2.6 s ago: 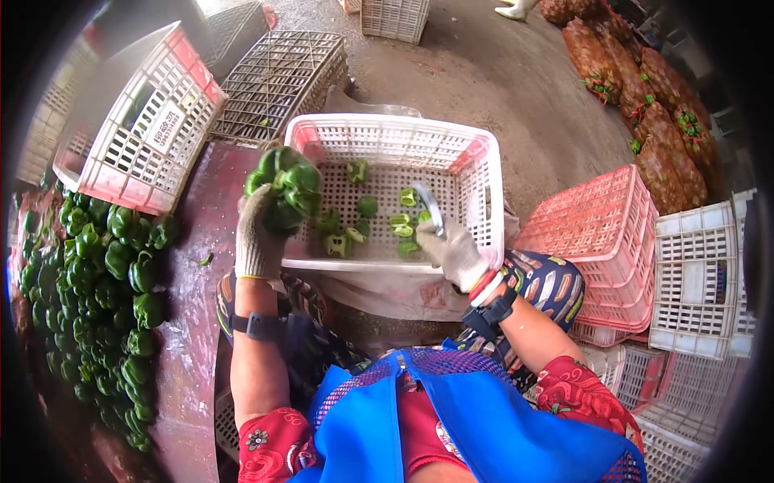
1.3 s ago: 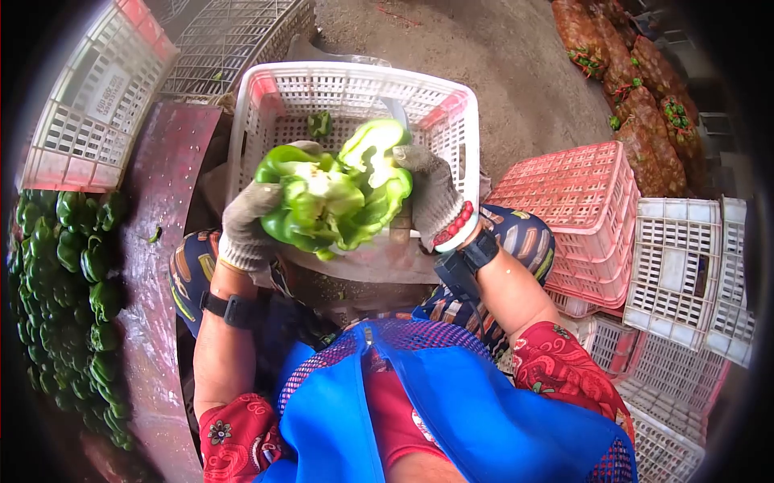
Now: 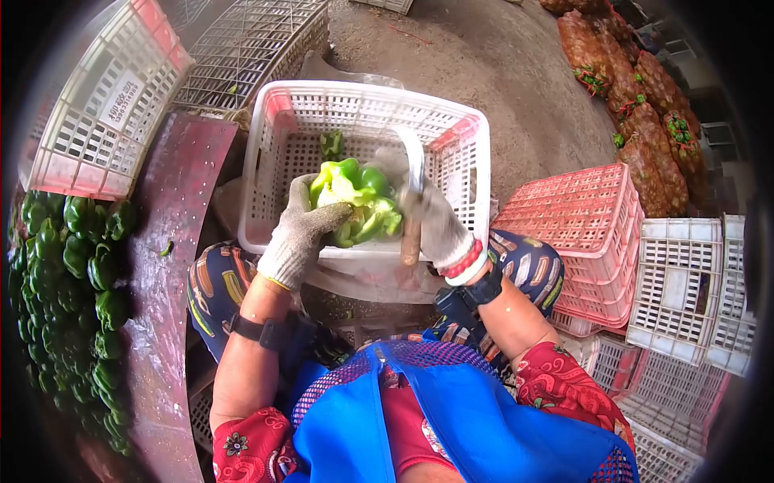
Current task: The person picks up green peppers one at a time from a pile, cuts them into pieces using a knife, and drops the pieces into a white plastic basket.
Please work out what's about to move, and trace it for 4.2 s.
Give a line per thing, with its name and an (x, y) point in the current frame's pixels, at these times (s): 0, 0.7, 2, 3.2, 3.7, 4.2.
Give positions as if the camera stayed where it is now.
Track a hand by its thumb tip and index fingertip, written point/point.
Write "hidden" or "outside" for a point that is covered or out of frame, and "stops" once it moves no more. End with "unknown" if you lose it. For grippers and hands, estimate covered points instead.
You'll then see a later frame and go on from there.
curved knife with wooden handle: (414, 187) (388, 200) (372, 183) (429, 195) (390, 194) (381, 197)
green bell pepper: (354, 202) (361, 200) (336, 192) (358, 217) stops
left hand: (344, 205)/(327, 179) (353, 219)/(340, 171) (330, 181)/(356, 205) (168, 391)/(162, 381) (104, 295)/(95, 313) (99, 325)/(104, 309)
right hand: (386, 199)/(378, 163) (378, 193)/(358, 211) (347, 219)/(353, 182) (411, 196)/(410, 199) (381, 192)/(376, 197) (373, 198)/(362, 200)

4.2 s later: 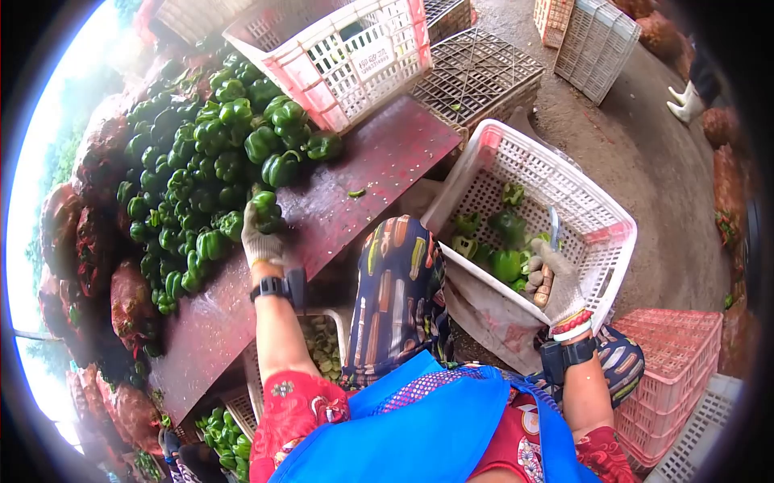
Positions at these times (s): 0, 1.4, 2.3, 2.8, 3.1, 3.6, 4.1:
curved knife with wooden handle: (551, 248) (534, 238) (547, 243) (576, 245) (576, 256) (575, 254) (549, 258)
green bell pepper: (266, 210) (531, 223) (528, 214) (549, 252) (554, 238) (550, 242) (529, 218)
left hand: (248, 205)/(260, 198) (533, 239)/(510, 224) (521, 226)/(517, 217) (541, 266)/(523, 232) (535, 258)/(542, 220) (534, 247)/(545, 219) (514, 205)/(517, 188)
right hand: (547, 245)/(536, 244) (535, 274)/(563, 230) (531, 279)/(566, 238) (551, 268)/(559, 231) (552, 257)/(558, 229) (577, 239)/(549, 238) (550, 235)/(536, 240)

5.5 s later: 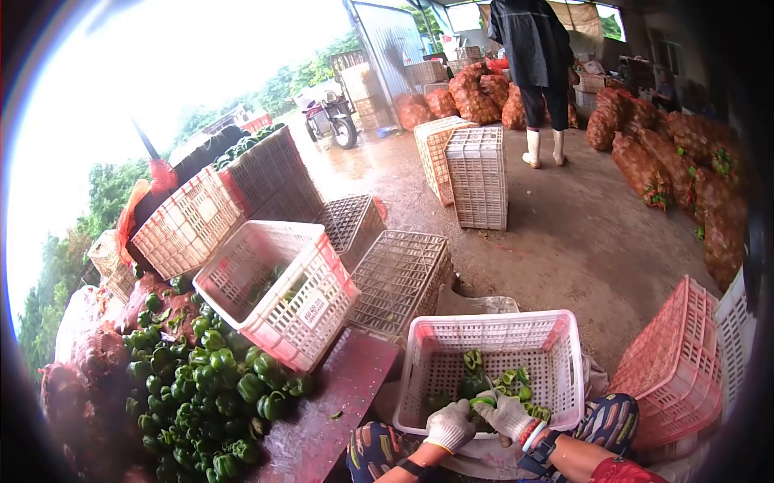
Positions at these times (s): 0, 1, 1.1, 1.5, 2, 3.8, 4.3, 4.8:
curved knife with wooden handle: (498, 411) (504, 409) (502, 409) (503, 397) (501, 396) (488, 402) (482, 395) (478, 396)
green bell pepper: (483, 406) (488, 398) (486, 397) (489, 387) (483, 400) (461, 421) hidden hidden
green bell pepper: (272, 405) (272, 405) (272, 405) (272, 405) (272, 405) (295, 416) (456, 396) (462, 395)
left hand: (477, 416)/(463, 413) (494, 408)/(476, 413) (489, 408)/(475, 413) (482, 398)/(484, 405) (490, 407)/(472, 401) (295, 422)/(290, 415) (448, 404)/(448, 386) (458, 398)/(453, 389)
right hand: (475, 406)/(481, 400) (489, 390)/(481, 412) (487, 388)/(479, 410) (501, 372)/(483, 392) (492, 384)/(480, 396) (481, 398)/(478, 405) (466, 411)/(466, 375) (487, 407)/(488, 372)

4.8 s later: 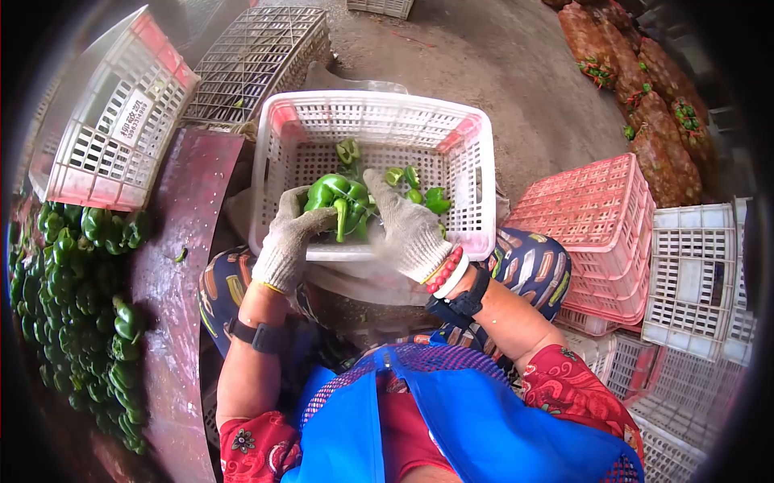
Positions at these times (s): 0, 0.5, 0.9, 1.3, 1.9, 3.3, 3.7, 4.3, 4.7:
curved knife with wooden handle: (360, 205) (361, 208) (365, 212) (379, 219) (405, 179) (391, 199) (392, 192) (404, 182) (408, 175)
green bell pepper: (336, 203) (339, 206) (344, 211) (309, 195) (364, 197) (366, 217) (370, 222) (373, 185) (373, 199)
left hand: (329, 211)/(321, 194) (337, 212)/(309, 191) (346, 222)/(315, 201) (312, 213)/(310, 186) (341, 204)/(338, 211) (349, 219)/(355, 221) (364, 230)/(374, 256) (180, 223)/(215, 256) (185, 328)/(192, 320)
right hand: (375, 223)/(376, 169) (374, 233)/(381, 177) (352, 243)/(382, 181) (393, 236)/(397, 214) (383, 185)/(375, 175) (380, 197)/(364, 222) (369, 219)/(367, 193) (401, 160)/(373, 178) (381, 185)/(382, 167)

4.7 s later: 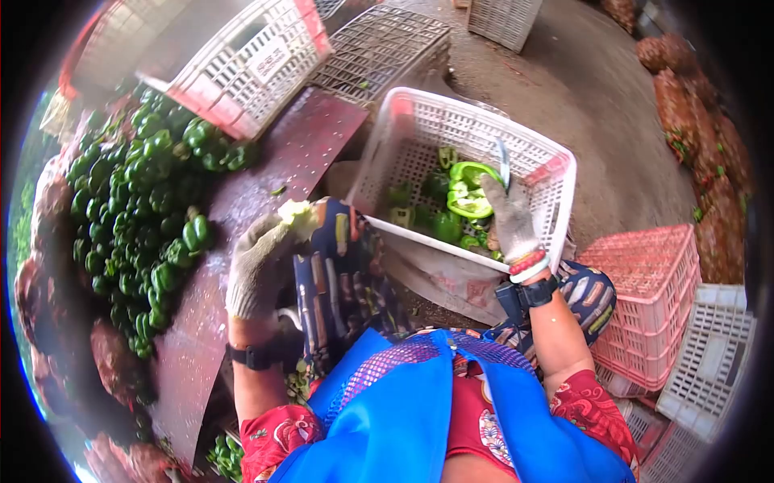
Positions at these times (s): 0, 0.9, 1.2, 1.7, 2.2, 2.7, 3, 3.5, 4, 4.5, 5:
curved knife with wooden handle: (505, 179) (490, 174) (493, 194) (476, 191) (477, 187) (459, 200) (449, 201) (479, 186) (505, 184) (495, 183) (481, 180)
green bell pepper: (473, 190) (457, 195) (459, 219) hidden hidden hidden hidden hidden hidden hidden hidden
green bell pepper: (197, 232) (197, 232) (197, 232) (218, 227) (442, 182) (441, 184) (439, 185) (448, 205) (462, 189) (462, 186) (460, 197)
left hand: (286, 228)/(295, 225) (438, 218)/(431, 225) (243, 285)/(235, 279) (223, 213)/(208, 210) (438, 185)/(424, 153) (444, 191)/(432, 174) (441, 187)/(432, 176) (448, 213)/(444, 187) (438, 175)/(448, 151) (456, 184)/(446, 166) (454, 201)/(440, 198)
right hand: (484, 177)/(485, 168) (466, 183)/(468, 171) (475, 197)/(478, 199) (461, 192)/(460, 198) (465, 212)/(461, 168) (466, 212)/(481, 158) (461, 214)/(483, 161) (453, 210)/(453, 171) (508, 175)/(474, 173) (472, 183)/(464, 176) (464, 189)/(464, 184)

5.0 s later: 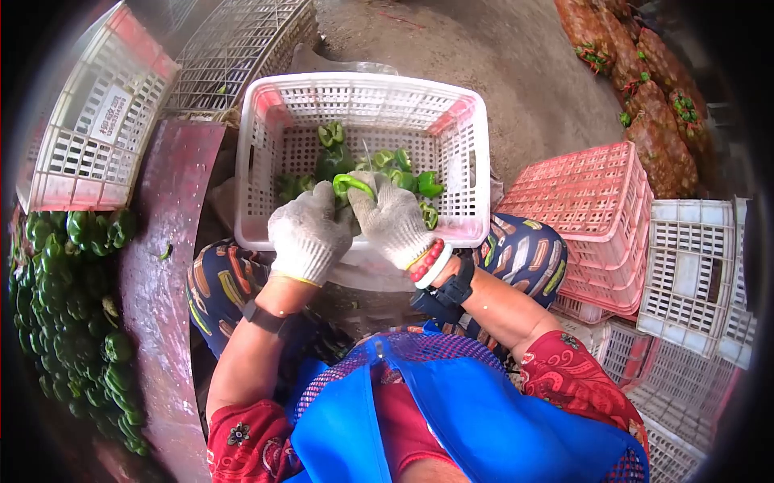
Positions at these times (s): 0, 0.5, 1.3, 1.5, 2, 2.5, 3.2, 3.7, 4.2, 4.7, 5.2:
curved knife with wooden handle: (370, 167) (382, 183) (354, 168) (365, 158) (402, 180) (374, 187) (337, 214) (352, 201) (351, 181) (370, 178) (367, 188)
green bell pepper: (352, 193) (355, 217) (346, 193) (356, 202) hidden hidden hidden hidden hidden hidden hidden
small green pepper piece: (111, 310) (111, 310) (111, 310) (111, 310) (111, 310) (125, 305) (296, 239) (333, 198) (344, 201) (187, 320) hidden
left hand: (345, 202)/(329, 203) (357, 215)/(349, 213) (354, 195)/(340, 204) (335, 196)/(338, 223) (154, 357)/(148, 363) (124, 306)/(117, 303) (282, 255)/(296, 215) (331, 214)/(336, 202) (345, 216)/(345, 206) (168, 321)/(186, 317) (110, 327)/(104, 341)
right hand: (352, 186)/(351, 178) (360, 195)/(352, 208) (358, 187)/(356, 170) (367, 175)/(371, 164) (396, 162)/(389, 167) (366, 175)/(358, 180) (324, 244)/(301, 209) (346, 208)/(345, 197) (342, 213)/(344, 204) (365, 200)/(369, 179) (361, 210)/(370, 203)

